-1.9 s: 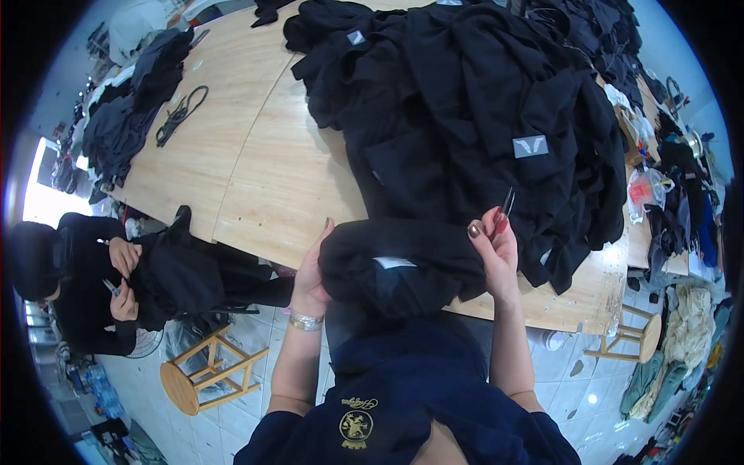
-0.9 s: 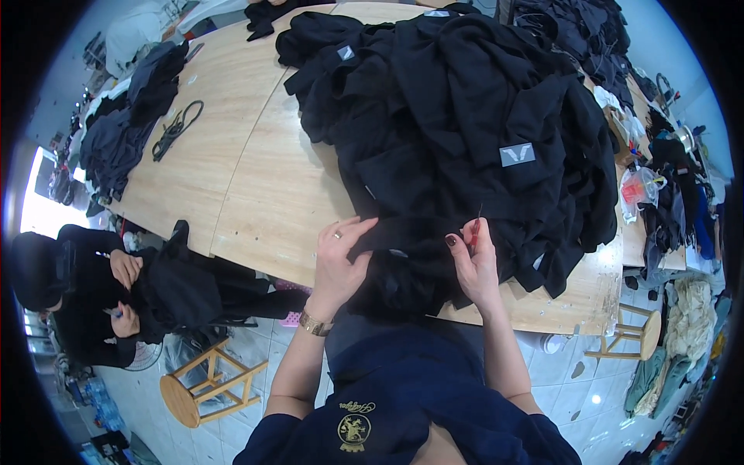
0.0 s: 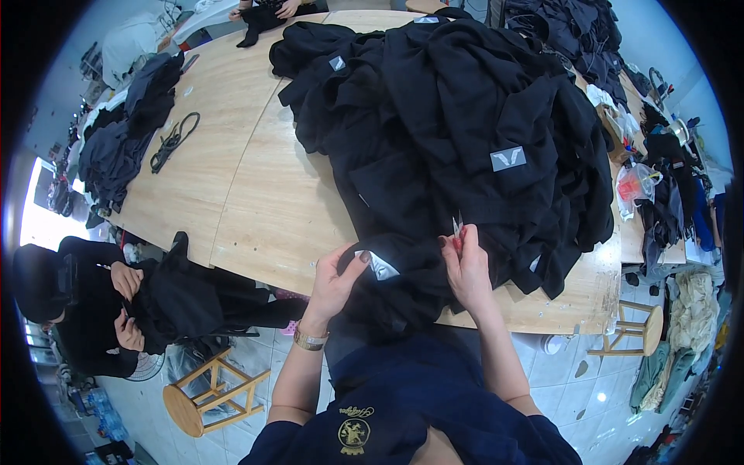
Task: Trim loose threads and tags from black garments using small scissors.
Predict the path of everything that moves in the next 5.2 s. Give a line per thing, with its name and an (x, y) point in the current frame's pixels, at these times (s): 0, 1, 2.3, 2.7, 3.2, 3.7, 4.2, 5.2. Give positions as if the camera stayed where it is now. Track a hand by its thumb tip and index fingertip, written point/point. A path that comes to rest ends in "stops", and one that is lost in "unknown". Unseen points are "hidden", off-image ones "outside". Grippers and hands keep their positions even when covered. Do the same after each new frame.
red-handled thread snips: (458, 236) (434, 256) (411, 280) (418, 276) (427, 271) (410, 282) (416, 278) (415, 277)
left hand: (367, 256)/(371, 254) (390, 283)/(376, 264) stops
right hand: (442, 240)/(457, 239) (403, 277)/(425, 267) (408, 292)/(430, 288) unknown

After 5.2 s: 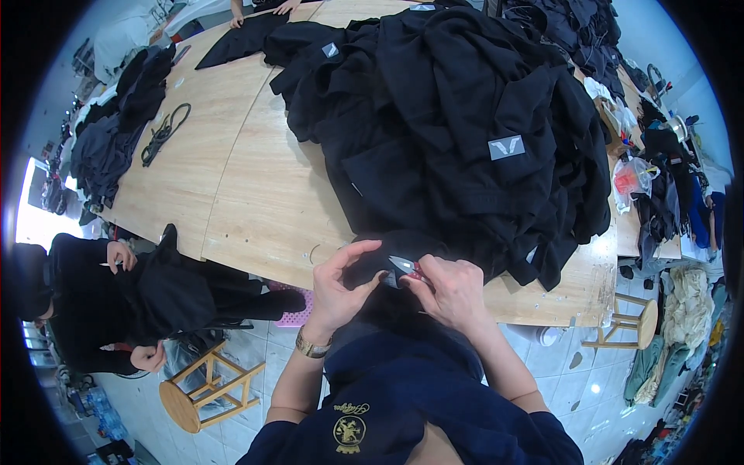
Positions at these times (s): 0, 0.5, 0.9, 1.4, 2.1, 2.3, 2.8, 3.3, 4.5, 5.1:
red-handled thread snips: (409, 269) (431, 245) (410, 248) (409, 252) (402, 267) (402, 267) (406, 266) (425, 253) (428, 235) (416, 243)
black garment with gray patch: (389, 277) (393, 270) (385, 277) (385, 277) (387, 279) (386, 280) (387, 280) (388, 274) (364, 262) (350, 264)
left hand: (383, 275)/(375, 243) (375, 269)/(373, 243) (380, 270)/(378, 246) (383, 268)/(374, 249) (378, 268)/(372, 251) (378, 270)/(374, 251) (378, 269)/(376, 252) (378, 267)/(352, 230) (331, 275)/(325, 271) (321, 293)/(317, 246)
right hand: (408, 279)/(429, 278) (416, 259)/(430, 256) (395, 259)/(402, 244) (393, 263)/(404, 248) (392, 277)/(416, 273) (391, 276)/(415, 274) (399, 278)/(422, 274) (414, 265)/(434, 262) (404, 256)/(418, 245) (383, 287)/(403, 265)

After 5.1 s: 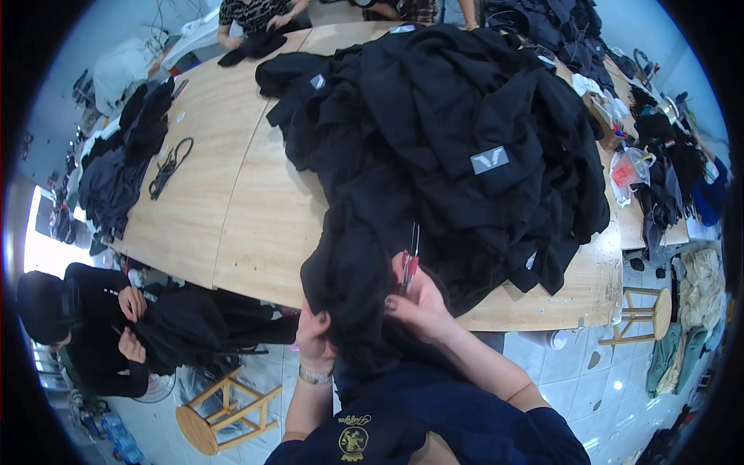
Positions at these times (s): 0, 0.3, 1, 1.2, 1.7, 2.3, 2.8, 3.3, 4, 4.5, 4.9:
red-handled thread snips: (410, 260) (496, 239) (527, 227) (521, 231) (516, 232) (502, 237) (485, 238) (475, 260) (523, 259) (536, 244) (471, 221)
black garment with gray patch: (352, 285) (374, 270) (262, 259) (275, 259) (292, 279) (292, 279) (292, 279) (296, 266) (237, 120) stops
black garment with gray patch: (472, 136) (472, 136) (472, 136) (472, 136) (472, 136) (472, 136) (472, 136) (472, 136) (472, 136) (467, 180) (341, 252)
left hand: (326, 313)/(321, 270) (267, 307)/(276, 281) (236, 287)/(239, 263) (367, 297)/(379, 286) (383, 280)/(371, 280) (370, 268)/(371, 262) (387, 298)/(366, 273) (291, 243)/(283, 227) (454, 219)/(443, 190) (396, 241)/(396, 223) (161, 295)/(132, 295)
right hand: (381, 304)/(400, 282) (473, 236)/(485, 221) (485, 237)/(505, 241) (480, 242)/(499, 246) (479, 245)/(496, 247) (468, 252)/(483, 250) (451, 252)/(470, 252) (450, 261)/(460, 260) (496, 258)/(514, 263) (490, 242)/(527, 231) (422, 232)/(460, 216)

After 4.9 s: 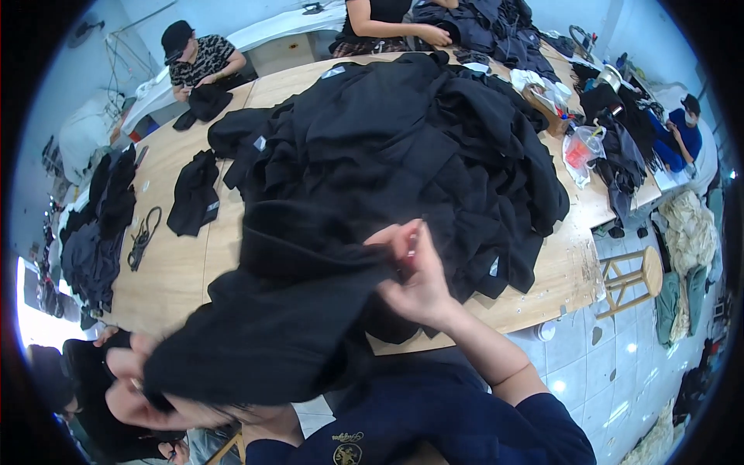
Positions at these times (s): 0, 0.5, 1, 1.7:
red-handled thread snips: (409, 253) (305, 192) (470, 263) (347, 218)
black garment with gray patch: (285, 314) (176, 289) (344, 297) (307, 300)
left hand: (154, 370)/(132, 372) (159, 270)/(150, 267) (376, 353)/(354, 330) (360, 321)/(346, 313)
right hand: (367, 273)/(396, 252) (248, 256)/(284, 212) (425, 264)/(458, 259) (334, 230)/(340, 221)

